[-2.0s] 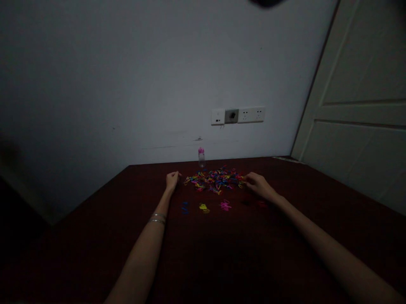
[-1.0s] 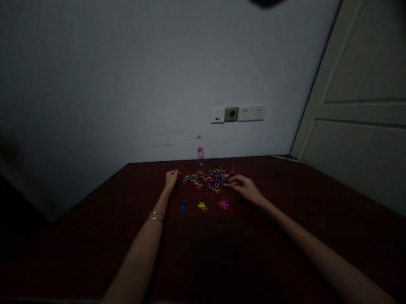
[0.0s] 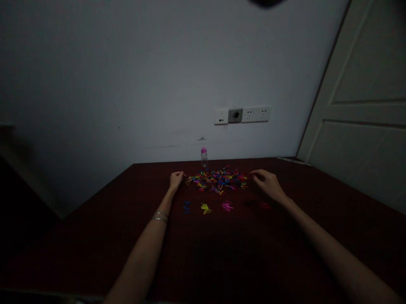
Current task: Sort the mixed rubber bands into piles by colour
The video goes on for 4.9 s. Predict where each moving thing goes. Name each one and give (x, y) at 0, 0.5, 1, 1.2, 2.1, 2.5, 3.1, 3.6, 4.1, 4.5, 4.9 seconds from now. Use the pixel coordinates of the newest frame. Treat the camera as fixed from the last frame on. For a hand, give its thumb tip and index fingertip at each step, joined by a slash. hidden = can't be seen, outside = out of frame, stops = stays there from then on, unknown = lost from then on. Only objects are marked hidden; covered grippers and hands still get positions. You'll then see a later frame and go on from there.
pink rubber band: hidden (188, 181) (186, 181) (186, 181) (227, 203) (229, 201) (229, 201) hidden hidden hidden hidden
left hand: (183, 172)/(185, 176) (185, 177)/(186, 178) (187, 182)/(186, 182) (186, 181)/(186, 182) (227, 208)/(226, 205) (202, 178)/(201, 176) (186, 172)/(186, 177) stops
right hand: (254, 177)/(249, 175) (274, 181)/(271, 179) (275, 183)/(272, 181) (275, 183)/(272, 182) (274, 184)/(270, 183) (274, 184)/(270, 184) (271, 183)/(266, 182) (247, 184)/(242, 181) (243, 187)/(236, 181) stops

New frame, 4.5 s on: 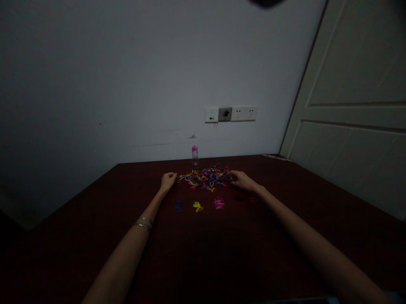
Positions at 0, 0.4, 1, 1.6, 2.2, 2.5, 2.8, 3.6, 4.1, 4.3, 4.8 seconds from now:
black rubber band: (230, 179) (231, 178) (230, 177) (235, 193) stops
left hand: (177, 174)/(178, 179) (177, 174)/(178, 179) (177, 174)/(178, 179) (176, 173)/(177, 178) (178, 175)/(179, 179) (182, 178)/(182, 180) (186, 181)/(185, 183) (187, 187)/(187, 188) (186, 186)/(187, 185) (187, 185)/(188, 184) (188, 184)/(190, 179)
right hand: (232, 183)/(226, 176) (234, 181)/(228, 176) (234, 180)/(227, 174) (238, 193)/(229, 186) (243, 186)/(241, 185) (247, 183)/(246, 183) stops

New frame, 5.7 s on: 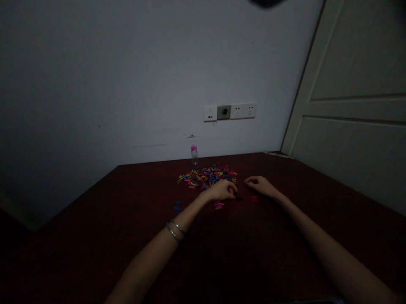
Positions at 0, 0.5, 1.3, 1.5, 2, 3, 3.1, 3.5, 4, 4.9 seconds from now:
red rubber band: hidden hidden (239, 182) (239, 182) (240, 182) (256, 197) (256, 197) hidden hidden hidden
left hand: (234, 199)/(238, 195) (216, 177)/(216, 177) (172, 172)/(174, 176) (172, 173)/(174, 177) (172, 173)/(174, 177) (172, 174)/(174, 178) (172, 174)/(174, 178) (173, 174)/(175, 179) (174, 174)/(176, 178) (213, 190)/(213, 190)

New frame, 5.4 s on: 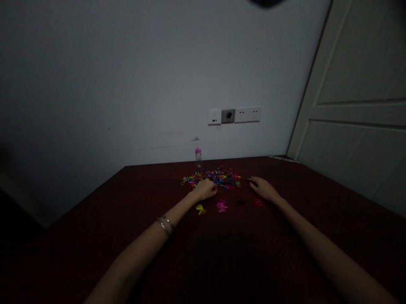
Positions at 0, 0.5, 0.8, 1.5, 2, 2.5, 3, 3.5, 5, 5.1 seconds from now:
red rubber band: (216, 193) (242, 194) (258, 201) hidden hidden hidden hidden hidden hidden hidden
yellow rubber band: hidden hidden hidden (239, 184) (238, 185) (235, 183) (199, 197) (196, 205) stops
left hand: (215, 191)/(215, 193) (240, 191)/(240, 193) (255, 199)/(257, 199) (178, 170)/(178, 167) (171, 175)/(172, 173) (171, 175)/(173, 174) (172, 176)/(174, 175) (174, 176)/(176, 176) (179, 182)/(179, 183) (180, 182)/(181, 182)
right hand: (250, 184)/(247, 180) (250, 184)/(247, 180) (251, 184)/(247, 180) (251, 184)/(248, 180) (239, 186)/(241, 186) (235, 184)/(235, 186) (201, 196)/(199, 197) (224, 184)/(220, 183) (256, 184)/(253, 182) (256, 184)/(253, 182)

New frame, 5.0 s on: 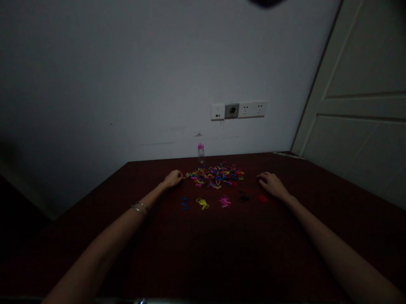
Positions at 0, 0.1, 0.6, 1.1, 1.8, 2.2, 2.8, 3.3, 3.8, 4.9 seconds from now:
yellow rubber band: (185, 177) (184, 176) (201, 187) (191, 217) (191, 217) (191, 218) (197, 208) hidden hidden hidden
left hand: (181, 178)/(182, 179) (183, 177)/(184, 178) (200, 188)/(200, 188) (194, 178)/(195, 179) (177, 172)/(178, 176) (177, 173)/(178, 176) (178, 173)/(179, 176) (178, 173)/(179, 176) (177, 174)/(179, 176) (189, 182)/(189, 181)
right hand: (260, 180)/(256, 178) (259, 180)/(256, 178) (260, 180)/(256, 178) (260, 180)/(256, 178) (214, 201)/(212, 201) (197, 217)/(194, 216) (200, 210)/(200, 209) (226, 187)/(223, 185) (221, 187)/(221, 187) (265, 183)/(263, 183)

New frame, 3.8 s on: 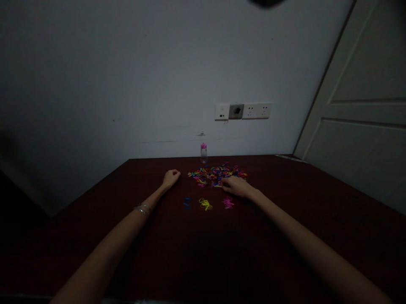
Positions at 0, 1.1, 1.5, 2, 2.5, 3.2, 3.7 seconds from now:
pink rubber band: hidden (200, 184) (200, 185) (200, 183) (222, 188) (227, 195) hidden
left hand: (179, 173)/(181, 175) (191, 181)/(191, 181) (200, 186)/(199, 186) (198, 184)/(198, 185) (220, 189)/(221, 190) (225, 194)/(225, 194) (182, 164)/(184, 168)
right hand: (223, 188)/(223, 188) (267, 185)/(265, 185) stops

